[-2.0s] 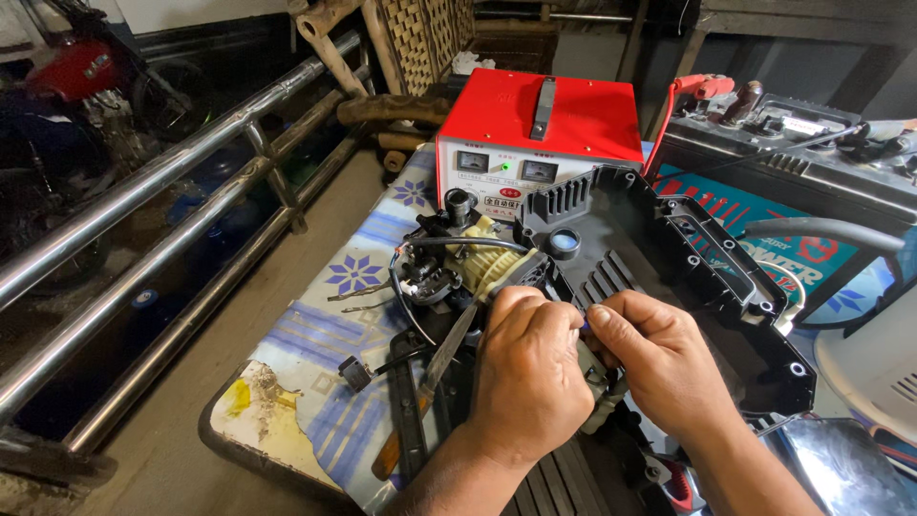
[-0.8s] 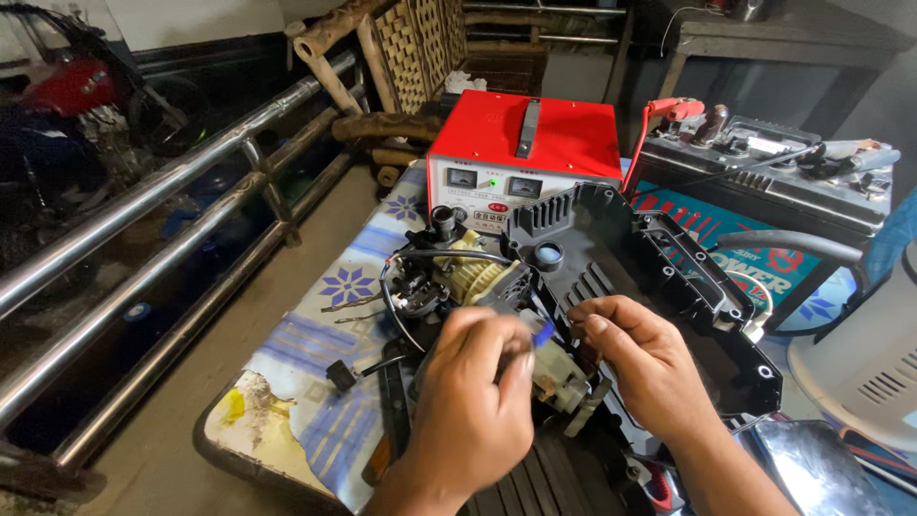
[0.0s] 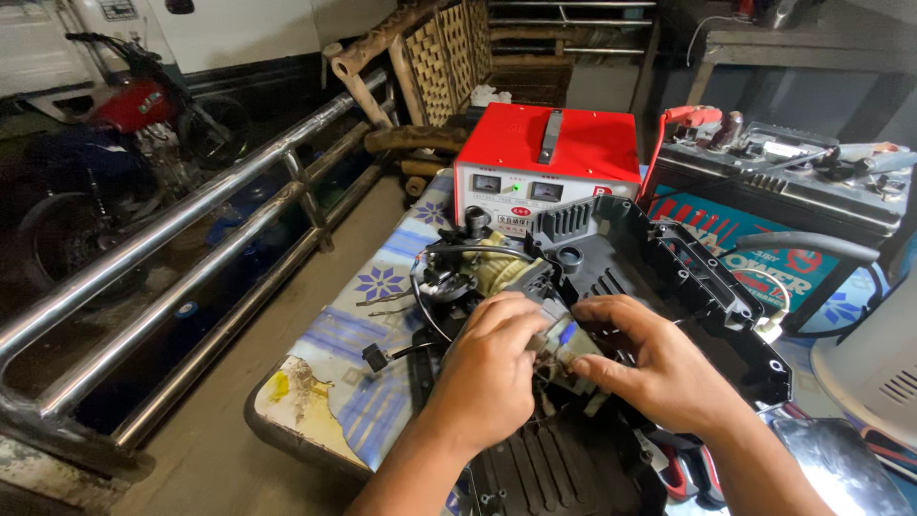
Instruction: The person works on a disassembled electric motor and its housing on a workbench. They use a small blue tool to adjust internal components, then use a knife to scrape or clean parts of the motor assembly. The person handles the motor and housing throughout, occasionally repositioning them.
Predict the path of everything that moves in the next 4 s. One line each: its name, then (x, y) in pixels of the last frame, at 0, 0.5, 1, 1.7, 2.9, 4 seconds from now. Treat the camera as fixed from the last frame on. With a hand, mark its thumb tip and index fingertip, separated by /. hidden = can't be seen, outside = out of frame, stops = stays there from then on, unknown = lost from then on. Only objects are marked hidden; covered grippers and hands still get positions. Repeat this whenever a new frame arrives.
electric motor and pump assembly: (519, 294) (529, 296) (518, 277) (527, 254) (535, 228) (553, 232)
left hand: (524, 354)/(542, 322) (526, 351)/(543, 328) (468, 295)/(472, 280) (439, 228)/(415, 213) (464, 179)/(470, 201) (532, 243)/(487, 190)
right hand: (577, 364)/(573, 313) (573, 401)/(563, 305) (612, 304)/(597, 255) (614, 307)/(607, 269) (624, 299)/(611, 257) (562, 339)/(590, 241)

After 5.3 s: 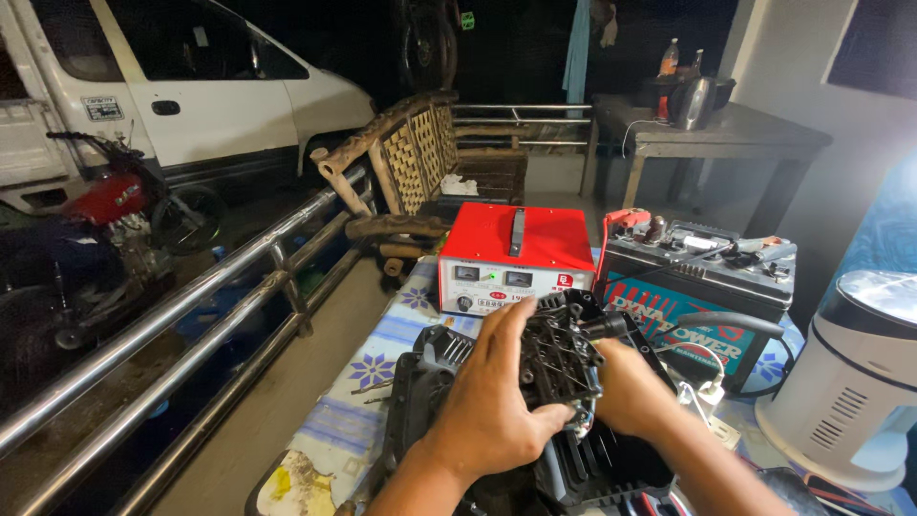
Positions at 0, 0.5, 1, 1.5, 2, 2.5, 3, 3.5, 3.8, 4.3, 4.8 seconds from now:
electric motor and pump assembly: (556, 365) (555, 383) (543, 354) (530, 354) (540, 376) (532, 393) (541, 397) (547, 399) (545, 397) (539, 397) (536, 404)
black plastic housing half: (616, 416) (618, 404) (631, 385) (623, 389) (609, 389) (604, 381) (601, 395) (604, 400) (602, 397) (602, 387) (598, 378)
gray soldering iron: hidden hidden hidden hidden hidden hidden hidden hidden hidden outside (672, 340)
left hand: (566, 413)/(523, 300) (556, 430)/(525, 325) (544, 372)/(491, 298) (537, 377)/(478, 302) (558, 401)/(498, 334) (564, 429)/(488, 356) (575, 430)/(497, 361) (578, 434)/(502, 359) (578, 431)/(504, 360) (574, 431)/(502, 361) (583, 447)/(499, 364)
right hand: (563, 397)/(564, 360) (621, 378)/(622, 339) (617, 418)/(613, 369) (659, 372)/(661, 352) (620, 419)/(623, 374) (641, 405)/(671, 347) outside/(615, 505) outside outside outside (708, 361)/(707, 359)

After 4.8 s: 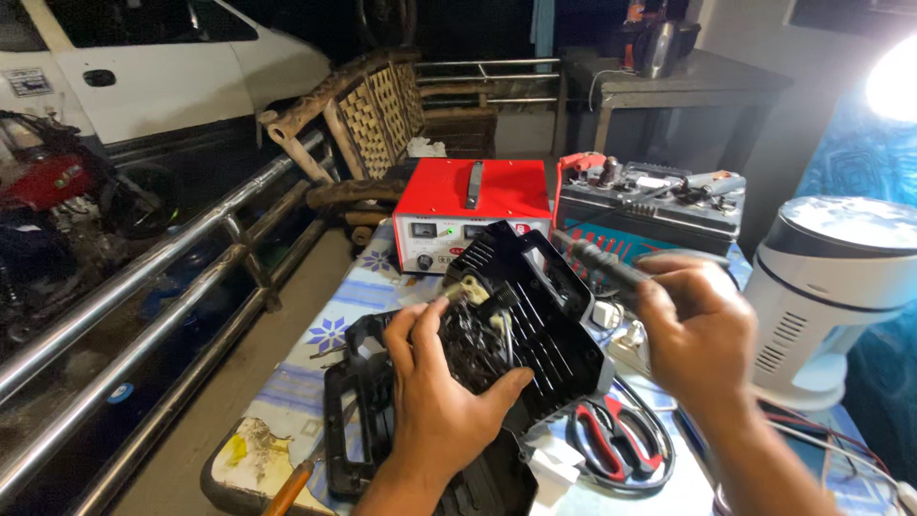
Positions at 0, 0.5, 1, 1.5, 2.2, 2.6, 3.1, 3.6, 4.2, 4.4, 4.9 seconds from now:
electric motor and pump assembly: (476, 337) (471, 343) (470, 384) (473, 376) (449, 360) (450, 360) (450, 359) (450, 358) (456, 361) (458, 360) (460, 351)
gray soldering iron: (612, 268) (556, 312) (467, 317) (444, 299) (414, 334) (414, 342) (411, 344) (410, 343) (422, 337) stops
left hand: (523, 375)/(436, 299) (498, 383)/(453, 347) (495, 316)/(473, 350) (440, 312)/(448, 321) (410, 340)/(400, 343) (409, 354)/(405, 344) (399, 351)/(406, 343) (397, 352)/(403, 338) (422, 348)/(408, 348) (424, 348)/(412, 348) (427, 335)/(415, 345)
right hand: (645, 285)/(645, 284) (577, 324)/(579, 328) (495, 349)/(502, 332) (462, 346)/(466, 302) (455, 316)/(470, 319) (467, 316)/(462, 310) stops

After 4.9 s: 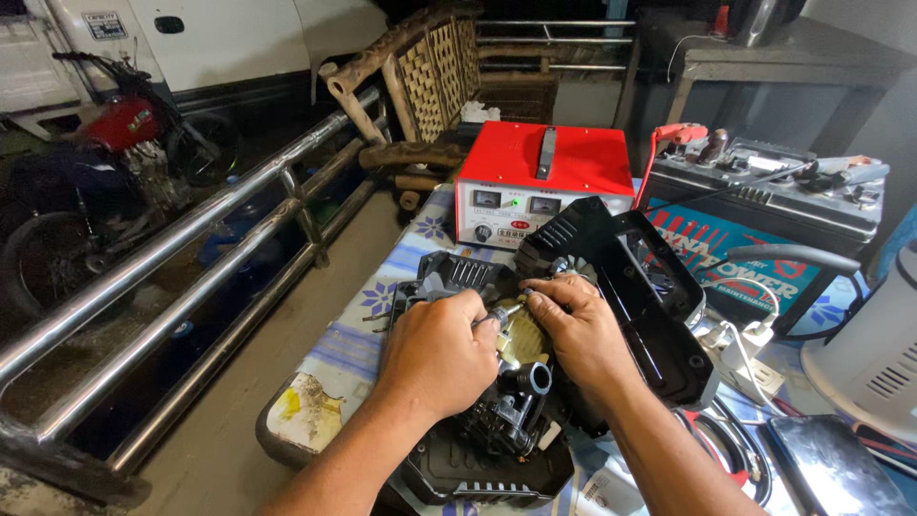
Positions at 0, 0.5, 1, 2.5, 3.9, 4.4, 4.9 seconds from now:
electric motor and pump assembly: (523, 340) (525, 342) (516, 337) (502, 351) (526, 332) (541, 316) (578, 314)
gray soldering iron: (493, 315) (498, 322) (483, 286) (530, 292) (475, 268) (495, 279) (542, 328)
left hand: (496, 321)/(481, 330) (495, 317)/(479, 338) (473, 291)/(469, 294) (407, 322)/(405, 317) (479, 289)/(471, 306) (507, 302)/(510, 305) (554, 349)/(549, 326)
right hand: (531, 301)/(527, 290) (534, 298)/(529, 289) (536, 298)/(528, 287) (569, 256)/(553, 254) (529, 320)/(583, 309) (551, 318)/(602, 249) (585, 276)/(597, 224)

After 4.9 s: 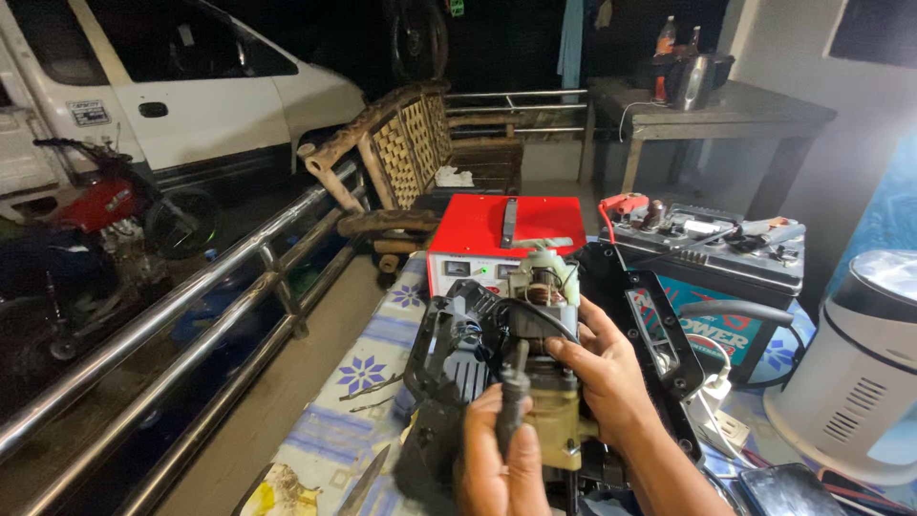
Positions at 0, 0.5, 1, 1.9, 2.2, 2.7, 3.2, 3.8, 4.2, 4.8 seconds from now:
electric motor and pump assembly: (549, 380) (574, 389) (570, 403) (587, 401) (587, 407) (586, 396) (584, 383) (599, 410) (580, 405) (589, 419)
knife with orange wooden handle: (362, 487) (362, 487) (362, 487) (362, 487) (362, 487) (362, 487) (362, 487) (362, 487) (364, 479) (367, 468)
gray soldering iron: (512, 401) (460, 331) (489, 294) (479, 332) (514, 268) (467, 303) (402, 364) (462, 340) (379, 376) (387, 445)
left hand: (522, 422)/(518, 398) (472, 355)/(480, 363) (494, 307)/(490, 312) (475, 325)/(470, 316) (502, 238)/(496, 258) (468, 285)/(452, 287) (395, 359)/(387, 354) (459, 344)/(457, 330) (374, 381)/(370, 368) (368, 476)/(372, 458)
right hand: (551, 344)/(562, 292) (591, 345)/(565, 306) (582, 358)/(538, 334) (579, 316)/(555, 306) (584, 328)/(571, 293) (575, 308)/(557, 298) (588, 297)/(568, 325) (556, 360)/(566, 324) (543, 358)/(545, 324) (550, 373)/(554, 338)

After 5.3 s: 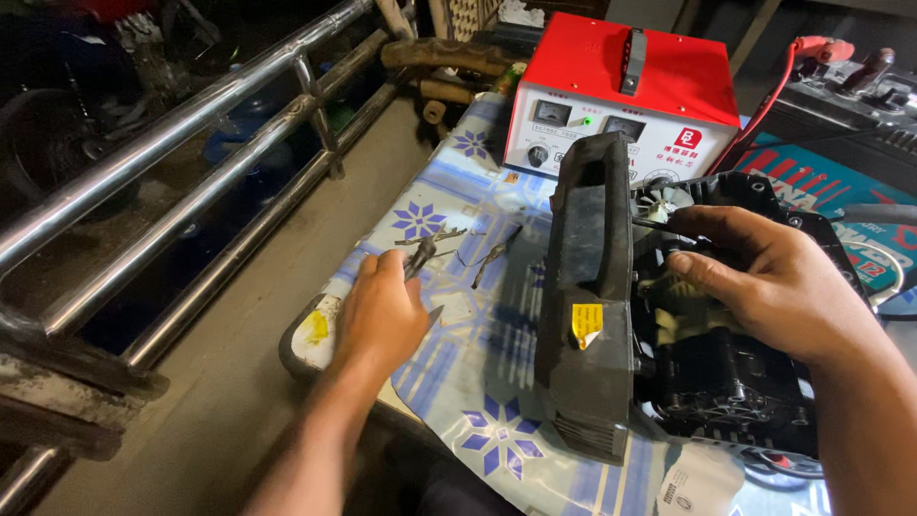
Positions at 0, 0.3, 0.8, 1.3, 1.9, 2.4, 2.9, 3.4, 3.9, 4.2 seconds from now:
electric motor and pump assembly: (695, 312) (694, 318) (700, 311) (701, 300) (738, 319) stops
knife with orange wooden handle: (428, 318) (433, 316) (442, 311) (457, 304) (810, 207) outside outside (791, 191) (802, 277) (882, 276)
gray soldering iron: (417, 262) (447, 324) (473, 263) (515, 161) (798, 53) (818, 104) (822, 143) (707, 208) (708, 295) (766, 294)
left hand: (414, 283)/(400, 263) (418, 345)/(423, 319) (444, 282)/(445, 251) (503, 184)/(492, 149) (800, 81)/(777, 67) (834, 124)/(796, 128) (839, 166)/(814, 180) (727, 231)/(698, 225) (744, 315)/(723, 313) (779, 321)/(753, 304)
right hand: (680, 263)/(680, 227) (677, 266)/(682, 233) (682, 251)/(679, 226) (674, 244)/(674, 229) (779, 201)/(742, 177) (908, 168)/(896, 159) (858, 180)/(842, 158) (758, 239)/(742, 233) (775, 266)/(740, 256) (826, 265)/(791, 245)

